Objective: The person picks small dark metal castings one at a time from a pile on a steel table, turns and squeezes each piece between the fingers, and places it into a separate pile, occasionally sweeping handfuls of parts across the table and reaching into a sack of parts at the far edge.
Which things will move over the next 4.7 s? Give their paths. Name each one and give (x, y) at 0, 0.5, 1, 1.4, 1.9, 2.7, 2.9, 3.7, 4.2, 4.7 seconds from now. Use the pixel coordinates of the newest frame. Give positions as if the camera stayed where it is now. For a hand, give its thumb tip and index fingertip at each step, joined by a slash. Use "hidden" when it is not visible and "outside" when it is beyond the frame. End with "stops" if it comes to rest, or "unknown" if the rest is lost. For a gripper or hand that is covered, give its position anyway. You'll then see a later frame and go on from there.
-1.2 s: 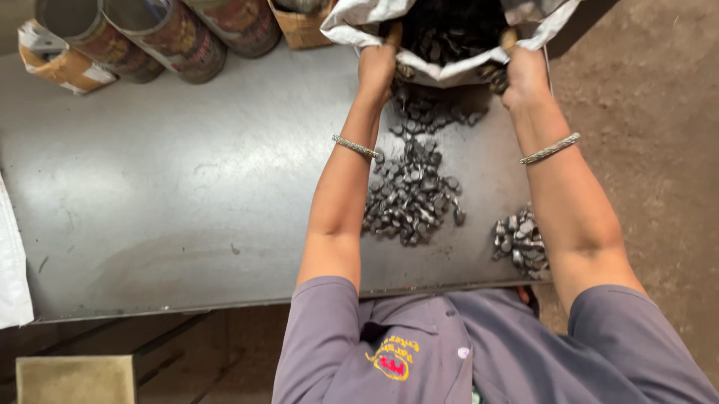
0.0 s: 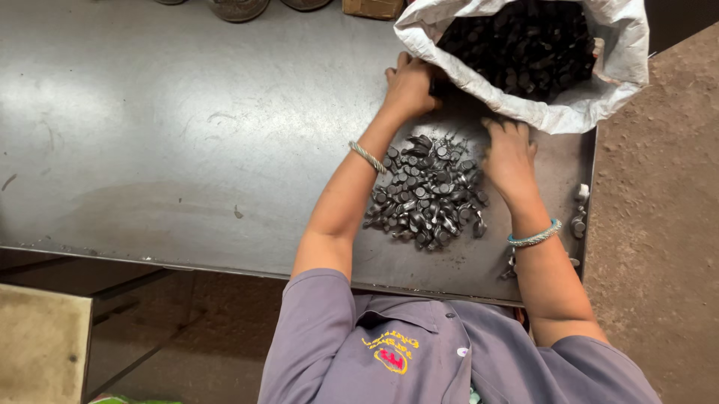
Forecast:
handful of dark metal castings: hidden (487, 175) (490, 189) (486, 190) (497, 206) (480, 247) (479, 250) (490, 218) hidden hidden
left hand: (452, 108)/(450, 65) (448, 106)/(446, 79) (446, 71)/(430, 58) (416, 98)/(415, 90) (392, 225)/(365, 185) (391, 221)/(380, 181) (394, 219)/(379, 181) (404, 228)/(383, 185) (404, 230)/(396, 203) (414, 239)/(411, 215)
right hand: (487, 150)/(484, 117) (493, 180)/(491, 165) (503, 198)/(493, 182) (494, 198)/(489, 182) (489, 215)/(499, 200) (497, 242)/(483, 235) (497, 243)/(474, 236) (484, 233)/(481, 210) (454, 244)/(451, 221) (477, 236)/(463, 233)

